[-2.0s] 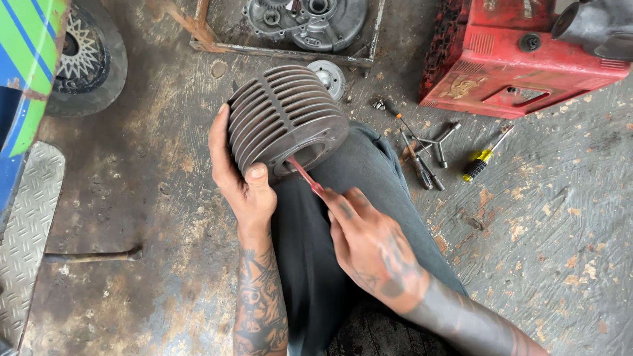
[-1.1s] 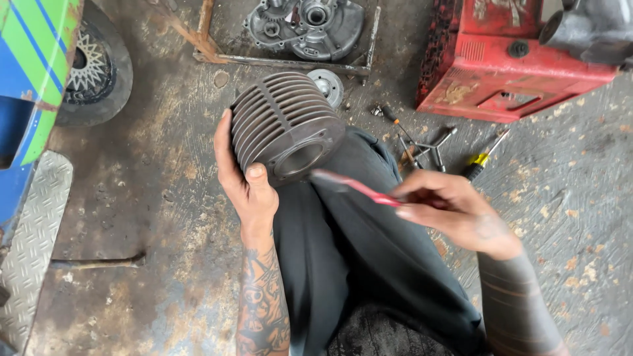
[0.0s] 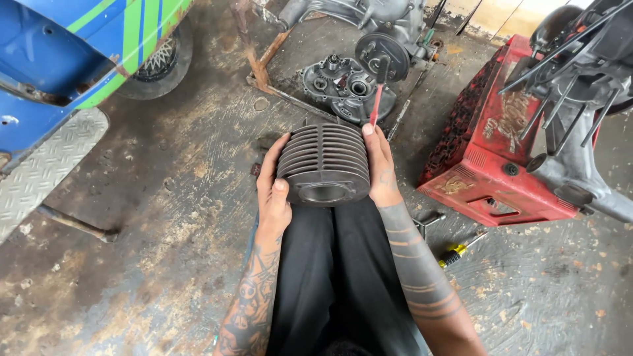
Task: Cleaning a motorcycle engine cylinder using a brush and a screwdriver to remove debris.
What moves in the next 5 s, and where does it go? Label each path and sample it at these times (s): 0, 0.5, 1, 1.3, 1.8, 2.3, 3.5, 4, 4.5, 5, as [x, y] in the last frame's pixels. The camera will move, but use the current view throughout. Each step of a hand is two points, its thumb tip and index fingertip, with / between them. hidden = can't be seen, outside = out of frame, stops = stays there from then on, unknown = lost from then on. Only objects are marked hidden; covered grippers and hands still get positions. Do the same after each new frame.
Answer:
dark finned engine cylinder: [324, 165] [317, 171] [298, 180] [286, 199] [271, 210] [271, 207] [330, 208] [330, 209] [348, 202] [349, 195]
red-handled brush: [378, 101] [379, 113] [385, 102] [363, 140] [348, 166] [346, 156] [354, 106] [413, 127] [453, 152] [453, 152]
left hand: [282, 182]/[289, 136] [258, 172]/[277, 133] [209, 180]/[261, 146] [198, 184]/[231, 149] [227, 217]/[232, 157] [256, 217]/[229, 165] [327, 241]/[312, 168] [273, 194]/[297, 153] [305, 154]/[332, 154] [317, 147]/[330, 148]
right hand: [354, 121]/[359, 120] [369, 141]/[355, 137] [358, 141]/[349, 127] [343, 159]/[337, 163] [324, 186]/[325, 185] [315, 189]/[327, 183] [354, 119]/[345, 143] [403, 142]/[387, 162] [438, 164]/[415, 179] [426, 155]/[397, 168]

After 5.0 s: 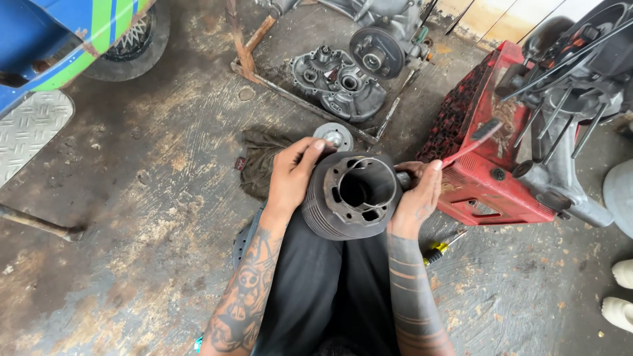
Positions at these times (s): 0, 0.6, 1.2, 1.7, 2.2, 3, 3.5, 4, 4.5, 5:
dark finned engine cylinder: [352, 195] [355, 190] [353, 188] [355, 185] [359, 186] [364, 183] [363, 182] [362, 183] [366, 183] [373, 176]
red-handled brush: [458, 155] [466, 181] [406, 226] [394, 219] [403, 224] [400, 226] [427, 208] [439, 204] [421, 213] [408, 189]
left hand: [321, 145]/[334, 146] [332, 183]/[326, 147] [329, 175]/[326, 144] [331, 172]/[326, 148] [336, 176]/[331, 148] [343, 179]/[337, 149] [339, 180]/[335, 147] [338, 180]/[335, 148] [345, 185]/[340, 152] [385, 196]/[373, 145]
right hand: [431, 157]/[400, 168] [447, 182]/[439, 160] [420, 235]/[425, 228] [411, 229]/[419, 224] [421, 234]/[427, 227] [413, 232]/[418, 220] [433, 210]/[434, 203] [447, 211]/[443, 208] [432, 234]/[425, 205] [418, 221]/[414, 188]

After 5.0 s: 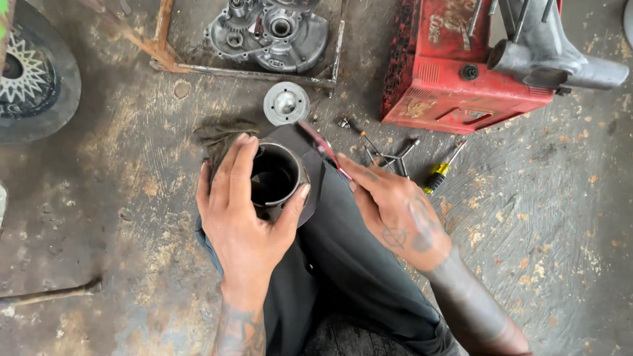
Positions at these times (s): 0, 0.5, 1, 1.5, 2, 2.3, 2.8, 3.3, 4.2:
dark finned engine cylinder: [275, 175] [276, 177] [284, 183] [278, 183] [280, 179] [281, 182] [279, 179] [283, 178] [291, 186]
red-handled brush: [334, 161] [324, 151] [372, 197] [358, 196] [344, 194] [346, 211] [343, 201] [342, 212] [336, 174]
left hand: [304, 187]/[252, 143] [303, 197]/[255, 153] [292, 194]/[248, 148] [279, 184]/[239, 137] [285, 178]/[244, 133] [287, 176]/[245, 132] [283, 170]/[243, 127] [283, 161]/[247, 124] [323, 206]/[272, 157]
right hand: [361, 192]/[341, 157] [352, 189]/[333, 154] [392, 228]/[381, 198] [376, 223]/[365, 200] [360, 223]/[352, 196] [361, 239]/[355, 212] [361, 230]/[354, 202] [358, 242]/[349, 215] [366, 205]/[345, 178]

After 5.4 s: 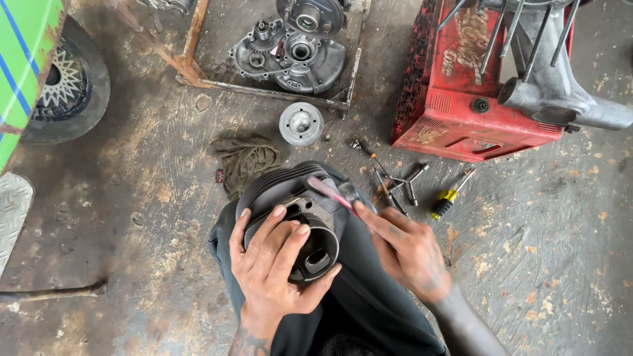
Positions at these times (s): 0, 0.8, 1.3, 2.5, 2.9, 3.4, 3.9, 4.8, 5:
dark finned engine cylinder: [292, 216] [293, 219] [295, 218] [301, 214] [296, 218] [292, 222] [279, 228] [301, 219] [310, 222]
red-handled brush: [348, 205] [345, 198] [356, 191] [344, 174] [424, 144] [366, 161] [328, 179] [391, 236] [398, 235]
left hand: [337, 258]/[308, 229] [342, 255]/[311, 220] [345, 262]/[316, 227] [350, 263]/[323, 230] [347, 266]/[320, 234] [349, 265]/[324, 234] [335, 269]/[311, 238] [342, 270]/[309, 238] [341, 275]/[300, 236]
right hand: [374, 231]/[359, 205] [362, 227]/[353, 196] [378, 211]/[364, 188] [370, 173]/[356, 164] [443, 148]/[431, 138] [388, 159]/[373, 153] [353, 175]/[338, 166] [416, 265]/[404, 247] [420, 262]/[409, 241]

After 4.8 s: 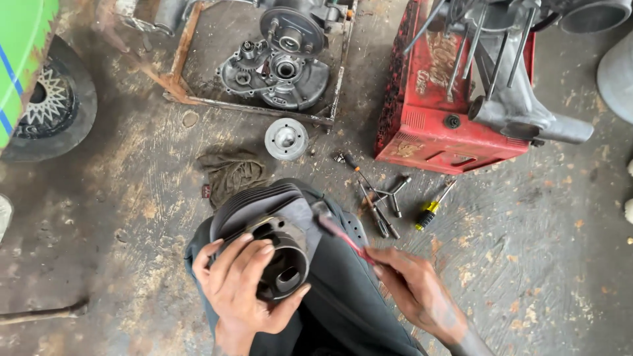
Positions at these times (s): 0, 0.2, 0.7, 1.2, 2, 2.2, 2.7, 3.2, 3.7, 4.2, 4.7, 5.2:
dark finned engine cylinder: [266, 231] [275, 234] [281, 236] [280, 238] [267, 236] [260, 241] [253, 238] [248, 244] [248, 241] [251, 241] [245, 240] [257, 240]
red-handled brush: [354, 245] [360, 244] [355, 248] [343, 229] [296, 205] [289, 197] [219, 239] [244, 218] [258, 213] [275, 214] [292, 194] [313, 189]
left hand: [306, 280]/[273, 249] [305, 285]/[265, 248] [305, 292]/[267, 251] [313, 296]/[279, 260] [317, 280]/[291, 251] [315, 279]/[286, 248] [309, 283]/[290, 253] [303, 285]/[281, 254] [302, 286]/[284, 256] [304, 290]/[287, 261] [301, 282]/[277, 252] [309, 285]/[290, 263]
right hand: [377, 273]/[366, 255] [381, 270]/[370, 249] [375, 281]/[367, 253] [365, 264]/[357, 236] [336, 201]/[306, 192] [321, 181]/[294, 179] [243, 199]/[211, 226] [265, 183]/[247, 203] [289, 194]/[257, 202] [297, 197]/[272, 201] [311, 190]/[290, 182] [337, 176]/[311, 173]

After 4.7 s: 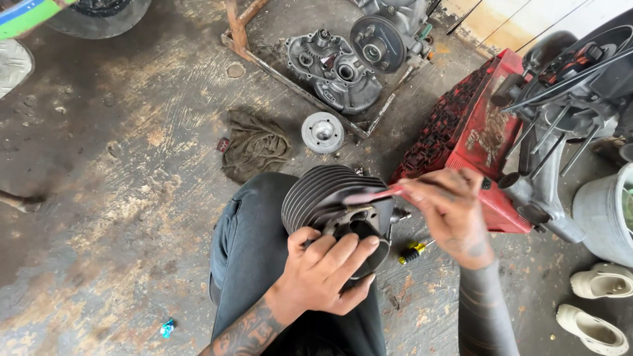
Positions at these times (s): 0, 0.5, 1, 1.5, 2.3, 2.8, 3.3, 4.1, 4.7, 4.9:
dark finned engine cylinder: [335, 214] [342, 218] [343, 216] [343, 218] [344, 220] [343, 221] [347, 220] [343, 222] [346, 222] [349, 231]
red-handled brush: [389, 193] [412, 198] [416, 187] [399, 193] [421, 199] [359, 202] [378, 190] [404, 192] [388, 198] [387, 206]
left hand: [371, 273]/[374, 238] [371, 278]/[375, 252] [375, 274]/[372, 239] [373, 277]/[376, 250] [374, 278]/[381, 257] [373, 279]/[382, 255] [376, 280]/[392, 257] [372, 278]/[384, 257] [346, 253]/[350, 250] [345, 259]/[306, 195]
right hand: [406, 198]/[398, 183] [436, 197]/[421, 185] [435, 195]/[428, 179] [415, 202]/[407, 186] [434, 205]/[429, 194] [392, 193]/[371, 190] [423, 176]/[393, 176] [424, 202]/[411, 192] [409, 208]/[397, 194] [409, 216]/[395, 204]

